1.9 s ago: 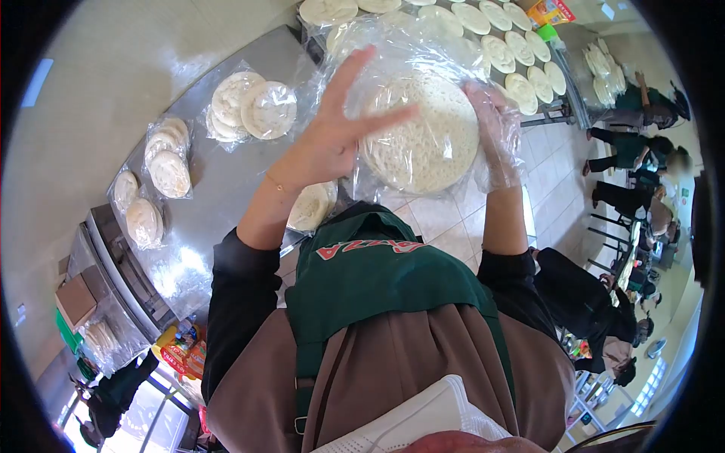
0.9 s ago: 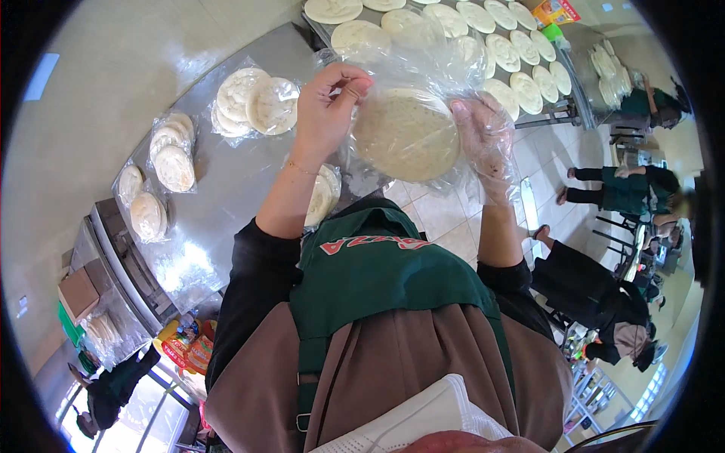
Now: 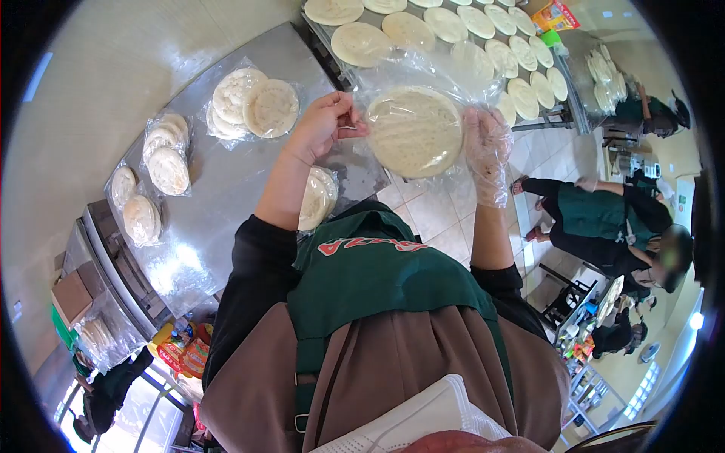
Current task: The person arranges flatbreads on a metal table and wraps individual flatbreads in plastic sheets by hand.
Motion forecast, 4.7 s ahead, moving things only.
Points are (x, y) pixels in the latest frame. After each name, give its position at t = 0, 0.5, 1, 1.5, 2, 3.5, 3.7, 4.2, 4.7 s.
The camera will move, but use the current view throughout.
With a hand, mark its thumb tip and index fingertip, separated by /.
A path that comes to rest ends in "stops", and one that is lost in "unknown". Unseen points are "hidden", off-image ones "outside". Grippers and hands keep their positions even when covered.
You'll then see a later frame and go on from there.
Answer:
round flatbread: (415, 131) (406, 128) (432, 148) (414, 123) (394, 94) hidden hidden hidden hidden
round flatbread: (314, 197) (314, 197) (314, 197) (314, 197) (314, 197) (315, 125) (377, 133) (401, 144) (393, 144)
bunch of clear plastic sheets: (428, 108) (419, 112) (446, 124) (481, 157) (523, 164) (376, 157) (380, 146) (403, 137) (400, 136)
left hand: (350, 92)/(354, 104) (327, 62)/(332, 72) (394, 125)/(395, 115) (400, 128)/(397, 112) (384, 116)/(390, 99) (292, 163)/(306, 153) (362, 188)/(385, 181) (325, 113)/(351, 94) (328, 106)/(340, 103)
right hand: (470, 110)/(472, 110) (469, 114)/(463, 120) (484, 127)/(484, 124) (516, 152)/(517, 152) (562, 175)/(559, 174) (416, 110)/(411, 111) (444, 97)/(411, 105) (459, 106)/(444, 107) (445, 108)/(437, 110)

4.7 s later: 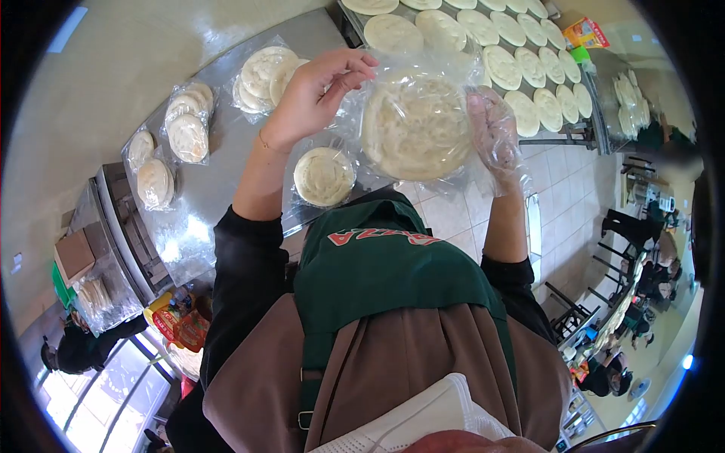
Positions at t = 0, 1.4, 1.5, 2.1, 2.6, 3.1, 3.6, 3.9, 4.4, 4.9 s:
round flatbread: (417, 127) (402, 111) (403, 109) (432, 140) (456, 123) (446, 142) stops
round flatbread: (324, 177) (324, 177) (324, 177) (324, 177) (324, 177) (324, 177) (324, 177) (323, 177) (307, 175) (232, 127)
bunch of clear plastic sheets: (425, 119) (410, 105) (411, 105) (444, 121) (504, 186) (569, 196) (554, 148) (495, 112) (452, 118) (345, 126)
left hand: (357, 79)/(370, 76) (329, 83)/(330, 78) (318, 71)/(322, 73) (391, 119)/(393, 106) (429, 127)/(428, 116) (422, 163)/(441, 160) (357, 154)/(337, 133) (310, 181)/(287, 179) (298, 176)/(299, 169) (223, 151)/(224, 130)
right hand: (471, 96)/(463, 98) (469, 87)/(457, 94) (472, 92)/(459, 99) (479, 122)/(473, 124) (545, 180)/(537, 188) (604, 223)/(593, 227) (601, 172)/(590, 168) (544, 127)/(545, 116) (497, 126)/(483, 81) (373, 124)/(368, 104)

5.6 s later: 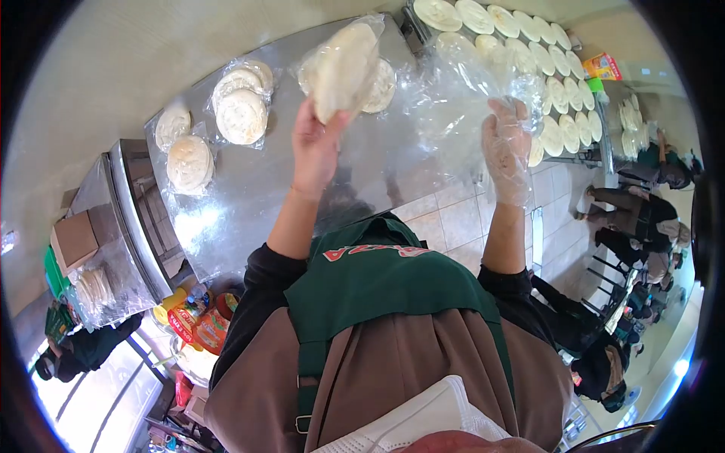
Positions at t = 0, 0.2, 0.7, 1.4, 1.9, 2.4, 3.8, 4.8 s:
round flatbread: (344, 71) (402, 84) (414, 144) (378, 188) (349, 166) (349, 165) (446, 173) (400, 142)
bunch of clear plastic sheets: (470, 104) (445, 116) (427, 125) (362, 172) (350, 158) (351, 160) (464, 172) (517, 171)
left hand: (343, 114)/(327, 81) (396, 136)/(406, 102) (379, 117)/(392, 91) (327, 146)/(328, 144) (298, 147)/(286, 151) (280, 146)/(281, 147) (418, 161)/(418, 151) (370, 84)/(350, 72)
right hand: (493, 115)/(494, 103) (454, 116)/(467, 98) (465, 127)/(464, 124) (415, 155)/(409, 149) (376, 146)/(379, 138) (379, 142)/(383, 132) (491, 163)/(491, 160) (555, 187)/(552, 157)

